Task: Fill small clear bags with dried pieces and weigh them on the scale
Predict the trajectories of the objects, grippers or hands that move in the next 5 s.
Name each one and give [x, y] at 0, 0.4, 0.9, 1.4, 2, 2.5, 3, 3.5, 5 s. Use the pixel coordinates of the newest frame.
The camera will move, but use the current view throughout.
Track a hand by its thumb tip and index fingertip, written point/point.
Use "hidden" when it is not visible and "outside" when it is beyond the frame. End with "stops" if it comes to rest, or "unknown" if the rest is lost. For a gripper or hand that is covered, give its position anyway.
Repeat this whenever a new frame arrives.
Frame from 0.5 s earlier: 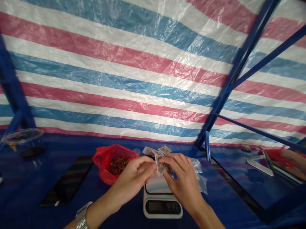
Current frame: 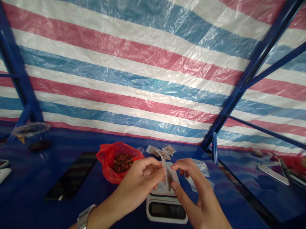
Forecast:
small clear zip bag: [167, 175] [167, 183] [151, 155] [127, 142] [125, 145] [145, 142] [196, 163] stops
small clear zip bag: [169, 150] [169, 150] [169, 150] [169, 150] [169, 150] [169, 150] [169, 150] [169, 150] [154, 162]
left hand: [169, 169]/[166, 175] [173, 176]/[167, 184] [150, 157]/[144, 166] [116, 147]/[116, 144] [127, 154]/[125, 141] [130, 150]/[124, 132] [133, 148]/[126, 131] [132, 146]/[130, 134] [162, 161]/[158, 165]
right hand: [173, 180]/[170, 171] [168, 178]/[166, 188] [163, 156]/[162, 159] [130, 138]/[135, 130] [130, 140]/[128, 132] [155, 137]/[153, 133] [206, 159]/[199, 152] [198, 164]/[193, 158] [154, 169]/[152, 171]

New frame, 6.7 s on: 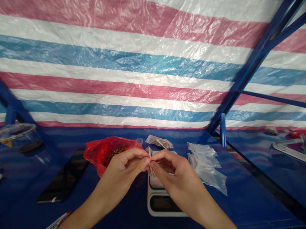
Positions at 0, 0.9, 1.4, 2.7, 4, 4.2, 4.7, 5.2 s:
small clear zip bag: [151, 160] [148, 160] [135, 142] [124, 144] [124, 147] [133, 137] [201, 149] [201, 149]
left hand: [152, 158]/[153, 158] [151, 160]/[150, 167] unknown
right hand: [148, 165]/[147, 166] [148, 164]/[150, 170] [153, 141]/[152, 140] [130, 144]/[127, 138] [131, 151]/[130, 140] [147, 138]/[147, 132] [205, 143]/[206, 133] [162, 143]/[162, 144]

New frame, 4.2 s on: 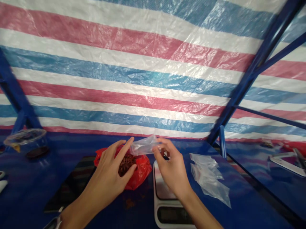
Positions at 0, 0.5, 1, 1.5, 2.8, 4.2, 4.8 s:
small clear zip bag: [144, 146] [205, 160] [205, 160] hidden hidden hidden hidden
small clear zip bag: [169, 153] [169, 153] [166, 152] [170, 161] [154, 155] [128, 152] [128, 154]
left hand: [131, 161]/[132, 139] [133, 155]/[130, 135] [135, 154]/[135, 139] [157, 167]/[158, 165] [153, 158]/[152, 166] [129, 160]/[128, 144] [131, 159]/[129, 142]
right hand: [157, 147]/[157, 141] [208, 153]/[208, 144] [167, 152]/[167, 153] [173, 152]/[175, 147] [153, 162]/[158, 156] [134, 155]/[134, 150] [139, 153]/[132, 147]

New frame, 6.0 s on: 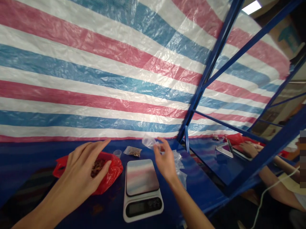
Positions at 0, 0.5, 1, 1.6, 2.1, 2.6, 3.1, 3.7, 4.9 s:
small clear zip bag: [150, 142] [170, 155] [170, 155] hidden hidden hidden hidden hidden hidden
small clear zip bag: [133, 151] [133, 151] [133, 151] [133, 148] [125, 166] [123, 164] [122, 162] [97, 155] [101, 159]
left hand: [107, 160]/[109, 140] [96, 154]/[100, 137] [92, 158]/[94, 141] [99, 161]/[106, 156] [120, 165]/[121, 170] [127, 162]/[126, 168] [125, 162]/[123, 173] [94, 151]/[97, 154] [103, 167]/[106, 149]
right hand: [157, 145]/[158, 138] [175, 156]/[172, 146] [170, 154]/[170, 150] [136, 150]/[137, 150] [131, 167]/[129, 167] [122, 170]/[122, 174] [126, 164]/[130, 176] [112, 150]/[112, 147] [111, 156]/[108, 157]

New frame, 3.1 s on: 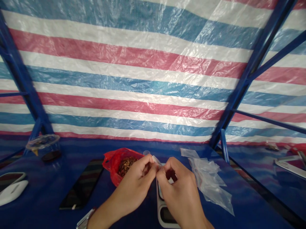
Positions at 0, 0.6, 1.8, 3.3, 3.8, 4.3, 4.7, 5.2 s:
small clear zip bag: [157, 163] [135, 154] [136, 157] [142, 160] [139, 158] [191, 155] stops
red plastic bag of dried pieces: [122, 165] [122, 165] [122, 165] [122, 165] [122, 165] [122, 165] [138, 170] [130, 177]
left hand: [160, 165]/[158, 175] [132, 150]/[134, 153] [137, 165]/[138, 148] [141, 167]/[144, 147] [135, 165]/[136, 146] [117, 158]/[109, 151] [122, 156]/[123, 146] [121, 172]/[133, 161]
right hand: [161, 166]/[165, 179] [146, 150]/[145, 147] [144, 156]/[142, 156] [146, 158]/[143, 157] [153, 152]/[151, 153] [197, 150]/[201, 146] [149, 160]/[144, 148] [151, 175]/[142, 177]

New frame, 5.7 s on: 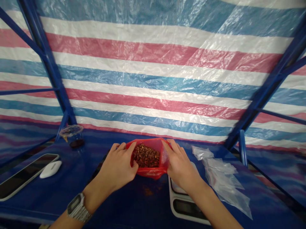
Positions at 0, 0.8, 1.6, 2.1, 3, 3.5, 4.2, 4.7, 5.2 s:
small clear zip bag: [203, 153] [203, 153] [203, 153] [201, 153] [172, 160] [129, 148] [137, 162] [139, 159] [151, 162]
red plastic bag of dried pieces: [147, 158] [147, 164] [153, 162] [148, 160] stops
tiny clear plastic cup: [159, 149] [159, 149] [159, 146] [163, 148] [176, 153] [160, 148] [152, 159] [151, 154] [155, 158]
left hand: [133, 160]/[138, 144] [139, 178]/[140, 158] [150, 166]/[150, 152] [157, 168]/[163, 165] [180, 166]/[177, 153] [135, 151]/[133, 150] [140, 169]/[142, 162] [139, 161]/[139, 154] [155, 161]/[153, 157]
right hand: [170, 160]/[157, 140] [167, 160]/[161, 160] [159, 152]/[155, 144] [201, 155]/[199, 149] [176, 158]/[172, 149] [162, 153]/[162, 148] [153, 162]/[148, 158] [153, 159]/[149, 153] [157, 158]/[146, 155]

